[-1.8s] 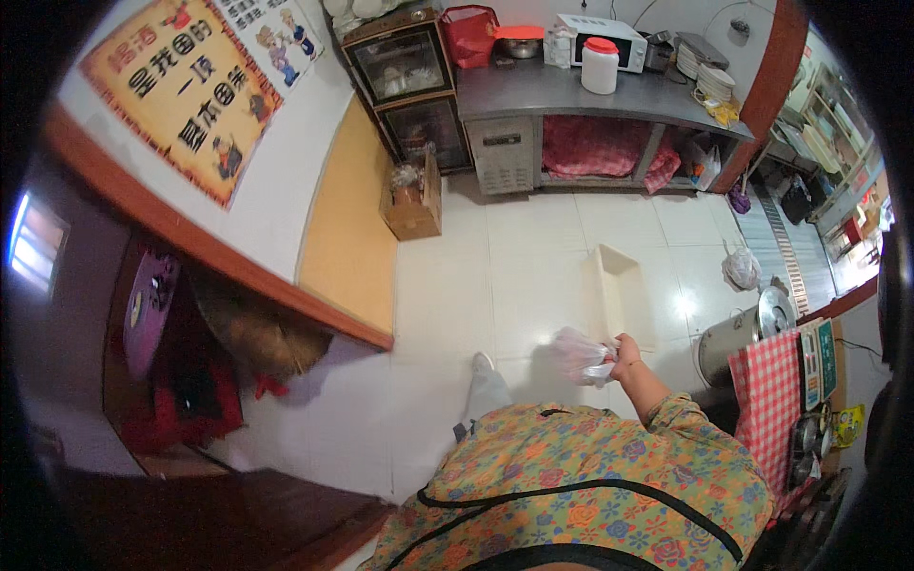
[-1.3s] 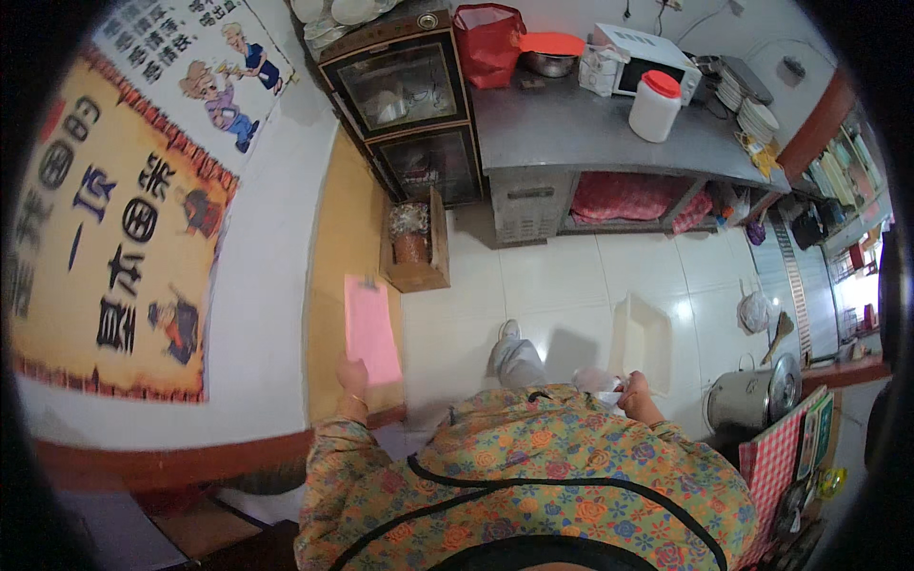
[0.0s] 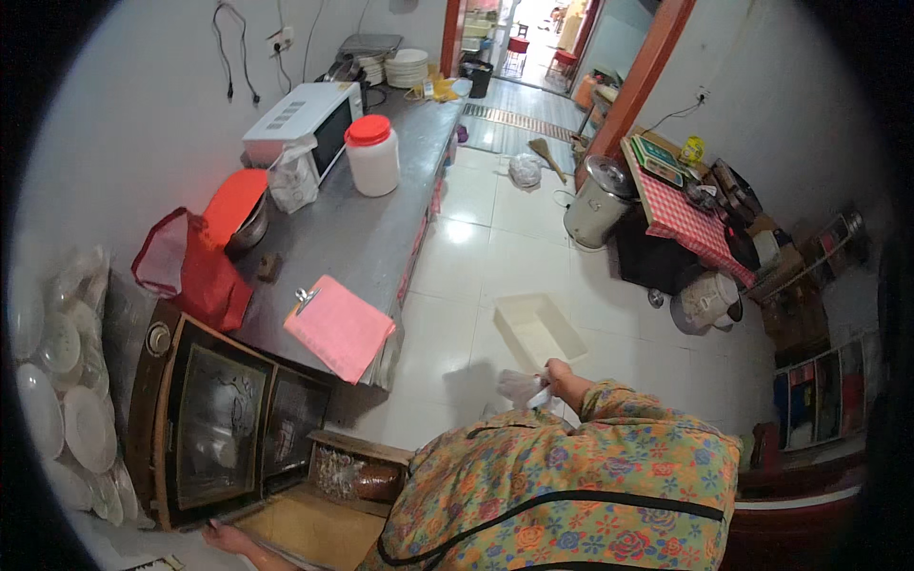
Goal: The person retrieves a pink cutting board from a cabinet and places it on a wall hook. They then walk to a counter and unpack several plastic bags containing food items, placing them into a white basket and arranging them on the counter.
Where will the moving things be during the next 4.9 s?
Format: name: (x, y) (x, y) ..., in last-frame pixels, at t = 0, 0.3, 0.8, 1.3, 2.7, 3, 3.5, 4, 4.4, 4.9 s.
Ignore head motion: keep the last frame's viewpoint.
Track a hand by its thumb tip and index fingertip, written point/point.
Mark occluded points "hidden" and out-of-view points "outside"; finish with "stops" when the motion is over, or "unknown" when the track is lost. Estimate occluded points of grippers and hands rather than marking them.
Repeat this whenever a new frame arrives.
wooden clipboard with pink paper: (340, 328) (340, 328) (340, 328) (340, 328) (340, 328) (340, 328) (340, 328) (334, 328) (342, 337) (385, 307)
white rectangular plastic tub: (538, 331) (505, 306) (474, 262) (467, 286) (565, 326) (523, 321) (472, 320) (543, 320) (605, 332) (569, 301)
small translucent plastic bag with contents: (526, 390) (498, 370) (478, 372) (482, 423) (233, 370) (215, 386) (215, 386) hidden hidden hidden
gold-framed glass cabinet door: (219, 421) (244, 430) (286, 383) stops
left hand: (202, 522)/(200, 528) (275, 533)/(273, 546) (399, 433)/(370, 450) (468, 444)/(461, 423) (204, 380)/(206, 371) (255, 417)/(246, 410) (366, 468)/(355, 451) (373, 340)/(382, 339) (366, 353)/(372, 353) (413, 346)/(403, 343)
right hand: (545, 365)/(542, 368) (523, 341)/(520, 346) (516, 315)/(491, 331) (514, 342)/(492, 366) (595, 365)/(577, 381) (557, 361)/(545, 370) (513, 354)/(506, 360) (570, 353)/(565, 359) (607, 376)/(613, 371) (581, 335)/(579, 339)

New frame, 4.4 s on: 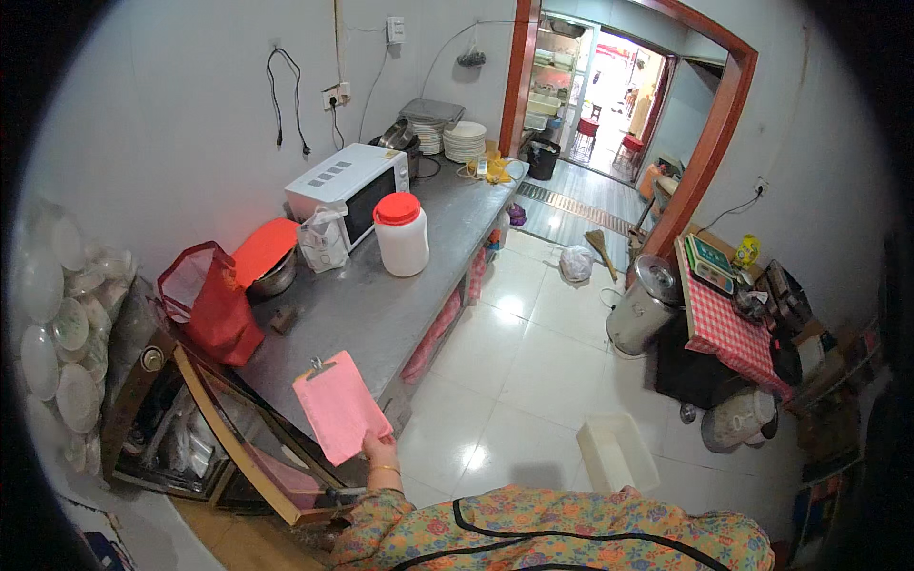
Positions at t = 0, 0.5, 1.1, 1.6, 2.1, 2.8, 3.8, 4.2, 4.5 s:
wooden clipboard with pink paper: (341, 407) (371, 398) (496, 445) (475, 423) (459, 445) (183, 523) (280, 186) (292, 114) (287, 89)
white rectangular plastic tub: (617, 454) (581, 419) (546, 354) (552, 299) (596, 307) (476, 332) (552, 325) (565, 295) (578, 262)
left hand: (363, 427)/(371, 428) (395, 439)/(388, 433) (458, 480)/(465, 461) (420, 460)/(418, 430) (423, 452)/(424, 422) (226, 567)/(195, 548) (239, 269)/(214, 239) (269, 144)/(257, 133) (270, 105)/(262, 102)
right hand: (607, 500)/(616, 495) (585, 458)/(583, 461) (550, 413)/(528, 411) (551, 380)/(523, 376) (568, 383)/(538, 377) (508, 379)/(485, 390) (568, 361)/(559, 368) (575, 324)/(565, 334) (582, 293)/(573, 300)

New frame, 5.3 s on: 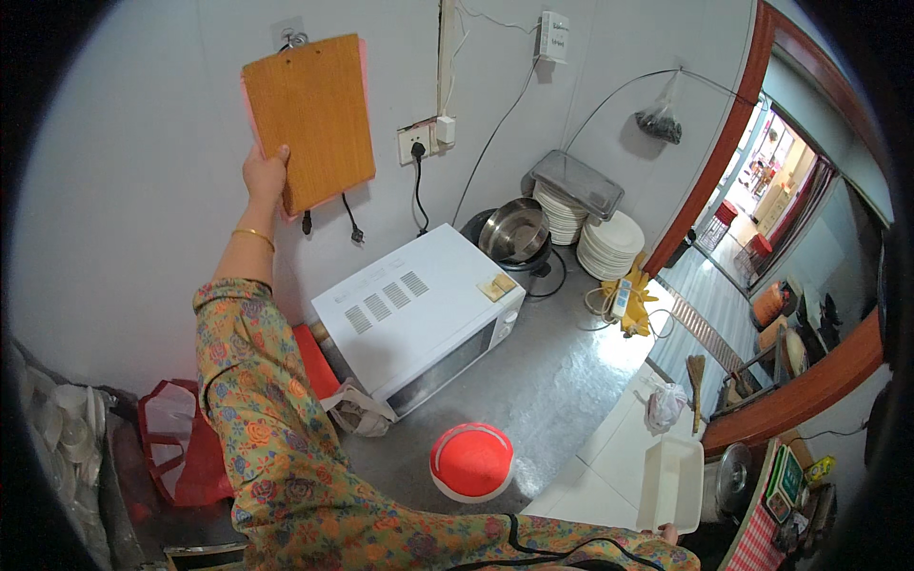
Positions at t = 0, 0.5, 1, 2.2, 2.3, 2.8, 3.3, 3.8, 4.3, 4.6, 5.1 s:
white rectangular plastic tub: (671, 485) (661, 499) (648, 499) (628, 514) (637, 522) (689, 515) (719, 366) (732, 288) (695, 201) (681, 191) (684, 198)
left hand: (284, 151)/(275, 143) (283, 143)/(274, 141) (278, 267)/(263, 273) (439, 551)/(437, 546) (512, 525)/(516, 516) (634, 428)/(633, 424) (682, 330)/(675, 330) (704, 284)/(698, 285) (675, 206)/(671, 211) (667, 200)/(662, 204) (696, 230)/(694, 234)
right hand: (655, 527)/(643, 531) (647, 537)/(635, 542) (635, 534)/(622, 538) (619, 550)/(614, 549) (623, 557)/(618, 557) (666, 541)/(659, 543) (713, 409)/(708, 416) (735, 325)/(731, 334) (731, 288)/(729, 291) (744, 344)/(744, 346) (762, 284)/(762, 288)

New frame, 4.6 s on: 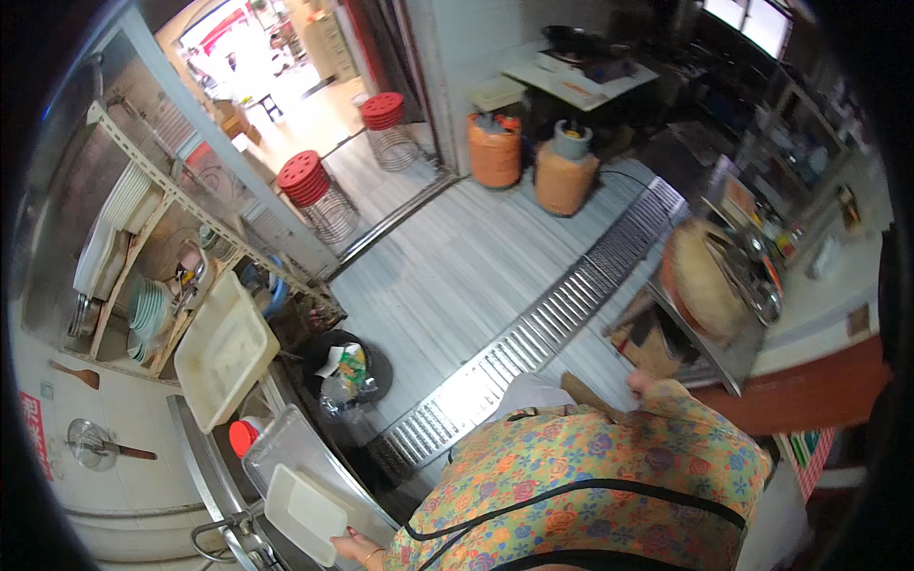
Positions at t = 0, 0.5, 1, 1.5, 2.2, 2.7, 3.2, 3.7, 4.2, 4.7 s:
white rectangular plastic tub: (306, 515) (313, 491) hidden hidden hidden hidden hidden hidden hidden hidden
left hand: (327, 532)/(334, 529) (362, 404)/(370, 411) (350, 271)/(346, 277) (336, 196)/(338, 198) (272, 143)/(274, 145) (277, 144)/(277, 146) (255, 133)/(256, 131) (237, 116)/(237, 118) (196, 130)/(197, 133) (185, 132)/(183, 134)
right hand: (630, 389)/(632, 389) (495, 209)/(500, 212) (463, 168)/(467, 169) (421, 116)/(427, 118) (263, 27)/(257, 23) (260, 25)/(256, 21) (269, 65)/(267, 64) (254, 91)/(254, 92) (225, 106)/(224, 109) (220, 109)/(219, 111)

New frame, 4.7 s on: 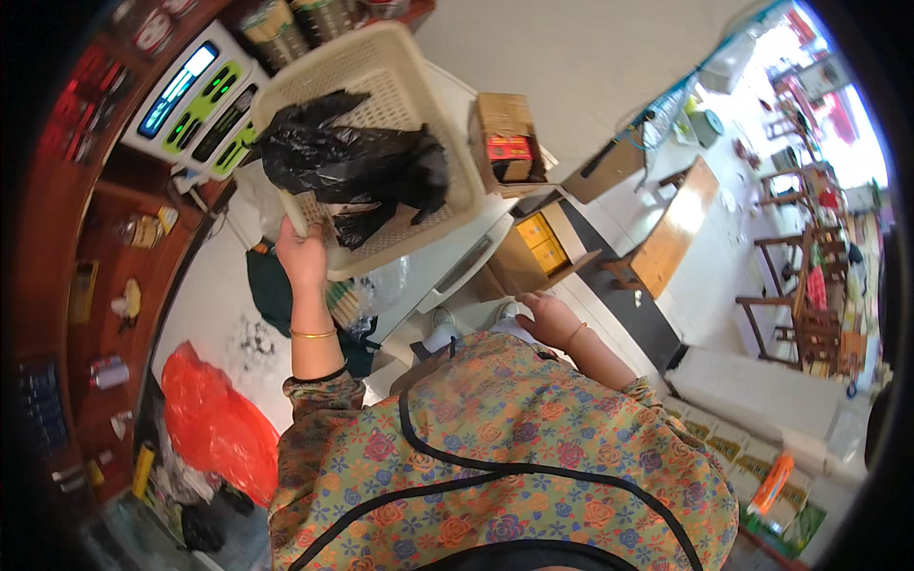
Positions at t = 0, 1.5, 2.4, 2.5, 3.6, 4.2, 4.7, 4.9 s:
cream plastic basket holding a black bag: (366, 150) (265, 396) stops
clear bag of red packets: hidden (390, 186) (577, 253) (577, 252) (468, 237) (414, 248) (410, 258) (410, 258)
bundle of clear plastic bags: hidden hidden (383, 233) (382, 233) (365, 253) (365, 350) (388, 427) (374, 471)
left hand: (317, 221)/(310, 207) (426, 247)/(427, 234) (397, 278)/(373, 273) (390, 275)/(359, 267) (369, 258)/(367, 251) (381, 364)/(358, 361) (413, 437)/(396, 422) (380, 489)/(369, 464)
right hand: (520, 318)/(519, 301) (457, 214)/(447, 187) (637, 261)/(632, 238) (638, 263)/(635, 239) (538, 215)/(530, 207) (489, 248)/(482, 228) (426, 435)/(405, 417) (395, 471)/(386, 469)

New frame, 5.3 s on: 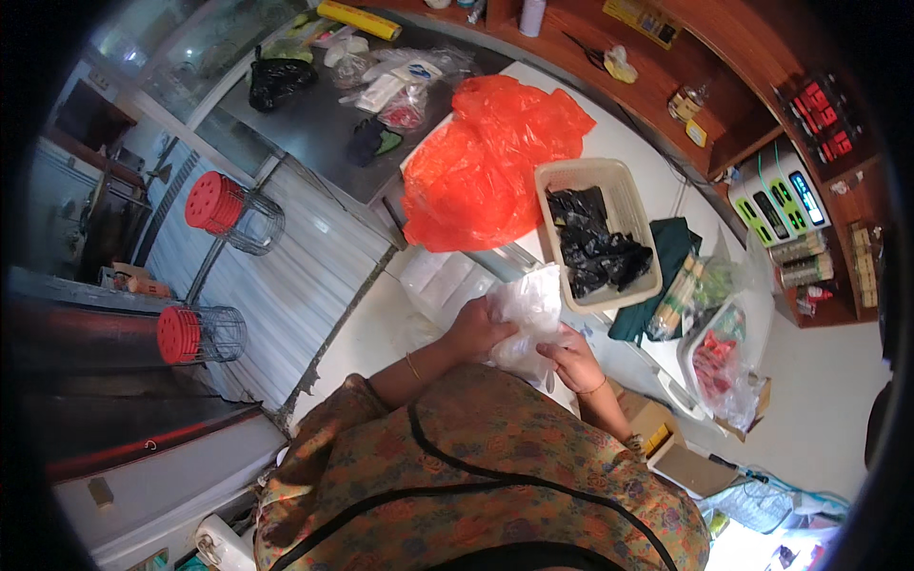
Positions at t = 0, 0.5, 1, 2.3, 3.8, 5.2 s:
bundle of clear plastic bags: (526, 317) (476, 255) (436, 257) (350, 217) (341, 98) (368, 172)
clear pack of white utensils: (380, 91) (380, 91) (390, 95) (350, 136) stops
white packet with blue label: (416, 71) (416, 71) (416, 71) (396, 102) stops
left hand: (520, 331)/(523, 313) (429, 224)/(421, 217) (397, 115)/(384, 101) (397, 98)/(412, 81) (356, 81)/(369, 80) (453, 76)/(442, 71)
right hand: (539, 346)/(533, 326) (484, 272)/(484, 264) (430, 277)/(432, 268) (337, 224)/(341, 225) (336, 101)/(356, 98) (360, 184)/(375, 187)

